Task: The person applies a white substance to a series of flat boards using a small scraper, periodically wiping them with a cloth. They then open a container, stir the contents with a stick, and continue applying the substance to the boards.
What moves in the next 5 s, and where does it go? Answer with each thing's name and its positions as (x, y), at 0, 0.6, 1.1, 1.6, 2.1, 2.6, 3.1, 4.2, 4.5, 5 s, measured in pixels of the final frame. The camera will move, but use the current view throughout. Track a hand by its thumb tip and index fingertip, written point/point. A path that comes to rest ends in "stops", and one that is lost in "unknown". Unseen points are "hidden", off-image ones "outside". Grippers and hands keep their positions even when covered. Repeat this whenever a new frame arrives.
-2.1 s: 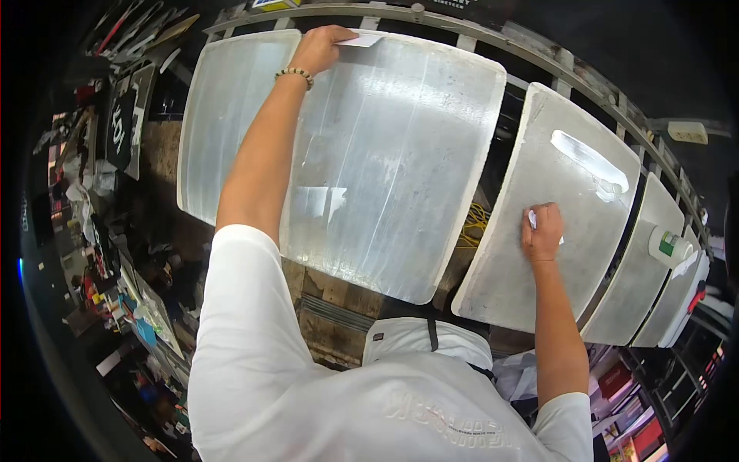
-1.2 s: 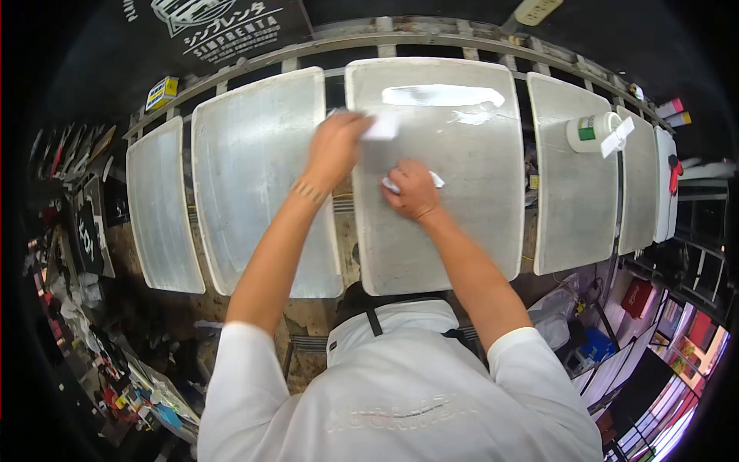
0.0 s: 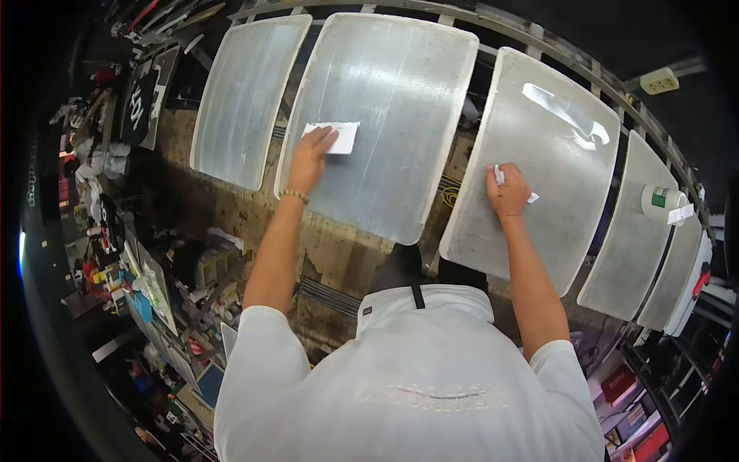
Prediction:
white rectangular scraper card: (333, 137) (378, 35) (331, 178) (505, 168) (517, 194) (377, 110) (362, 41) (309, 227) (341, 56) (315, 135)
small crumpled white cloth: (512, 184) (510, 183) (509, 182) (565, 225) (532, 281) (502, 208) (493, 193) stops
left hand: (323, 146)/(337, 132) (355, 32)/(373, 25) (313, 186)/(332, 171) (489, 168)/(507, 161) (506, 203)/(525, 192) (351, 111)/(373, 102) (338, 41)/(357, 30) (298, 235)/(309, 218) (320, 60)/(336, 48) (297, 142)/(314, 128)
right hand: (491, 162)/(499, 172) (491, 163)/(499, 171) (492, 161)/(500, 169) (573, 206)/(562, 219) (534, 266)/(529, 277) (485, 189)/(493, 197) (476, 172)/(484, 180) stops

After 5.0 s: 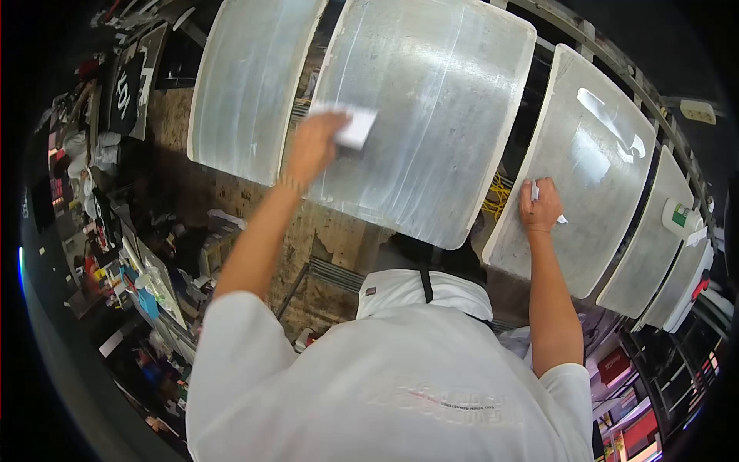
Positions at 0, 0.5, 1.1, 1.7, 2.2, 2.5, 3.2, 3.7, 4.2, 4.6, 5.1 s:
white rectangular scraper card: (348, 125) (417, 79) (420, 129) (495, 64) (499, 86) (427, 258) (517, 40) (440, 5) (425, 3) (419, 1) outside
left hand: (325, 132)/(347, 116) (383, 81)/(409, 68) (400, 132)/(421, 123) (472, 58)/(492, 52) (479, 78)/(494, 72) (407, 266)/(427, 246) (500, 34)/(512, 32) (416, 2)/outside (403, 1)/outside (395, 2)/outside outside

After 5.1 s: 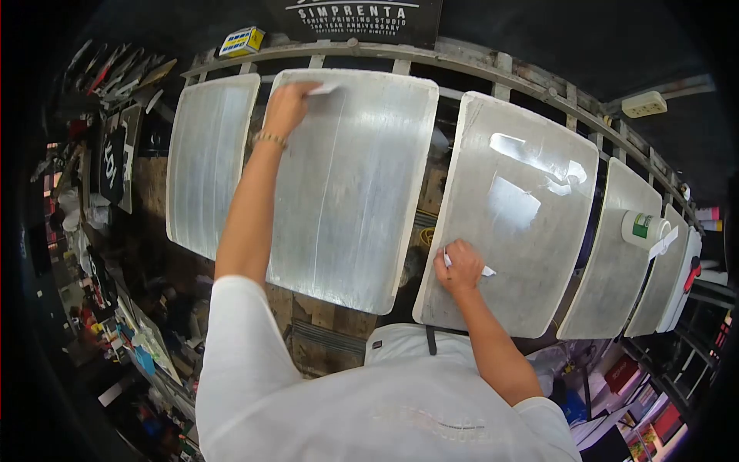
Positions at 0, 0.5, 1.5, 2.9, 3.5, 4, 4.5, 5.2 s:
white rectangular scraper card: (320, 89) (327, 288) (361, 312) (338, 237) (304, 93) (283, 314) (331, 132) (332, 338)
small crumpled white cloth: (464, 264) (463, 263) (464, 261) (462, 263) (463, 262) (462, 262) (458, 287) (554, 335)
left hand: (302, 94)/(320, 81) (317, 299)/(332, 283) (353, 316)/(366, 305) (324, 247)/(338, 230) (287, 101)/(300, 88) (270, 317)/(280, 308) (311, 136)/(325, 123) (326, 347)/(329, 335)
right hand: (440, 249)/(449, 256) (440, 247)/(449, 253) (440, 247)/(447, 251) (440, 247)/(450, 254) (442, 247)/(450, 253) (441, 245)/(449, 251) (448, 278)/(457, 285) (559, 323)/(555, 327)

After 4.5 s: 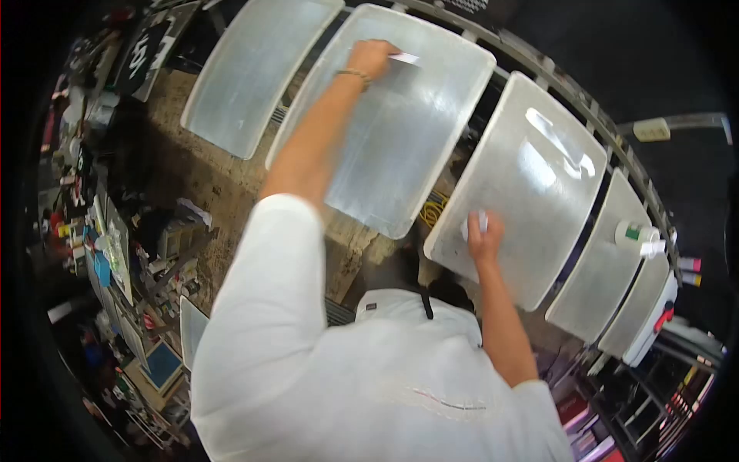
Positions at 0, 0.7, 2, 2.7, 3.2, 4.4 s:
white rectangular scraper card: (402, 58) (329, 259) (540, 242) (518, 199) (550, 107) (573, 129)
small crumpled white cloth: (478, 224) (547, 311) (607, 267) (603, 220) stops
left hand: (385, 54)/(399, 49) (320, 266)/(327, 254) (535, 232)/(546, 229) (506, 203)/(524, 195) (540, 96)/(551, 99) (564, 119)/(572, 120)
right hand: (471, 212)/(477, 222) (553, 298)/(548, 303) (604, 261)/(607, 261) (600, 205)/(602, 209) stops

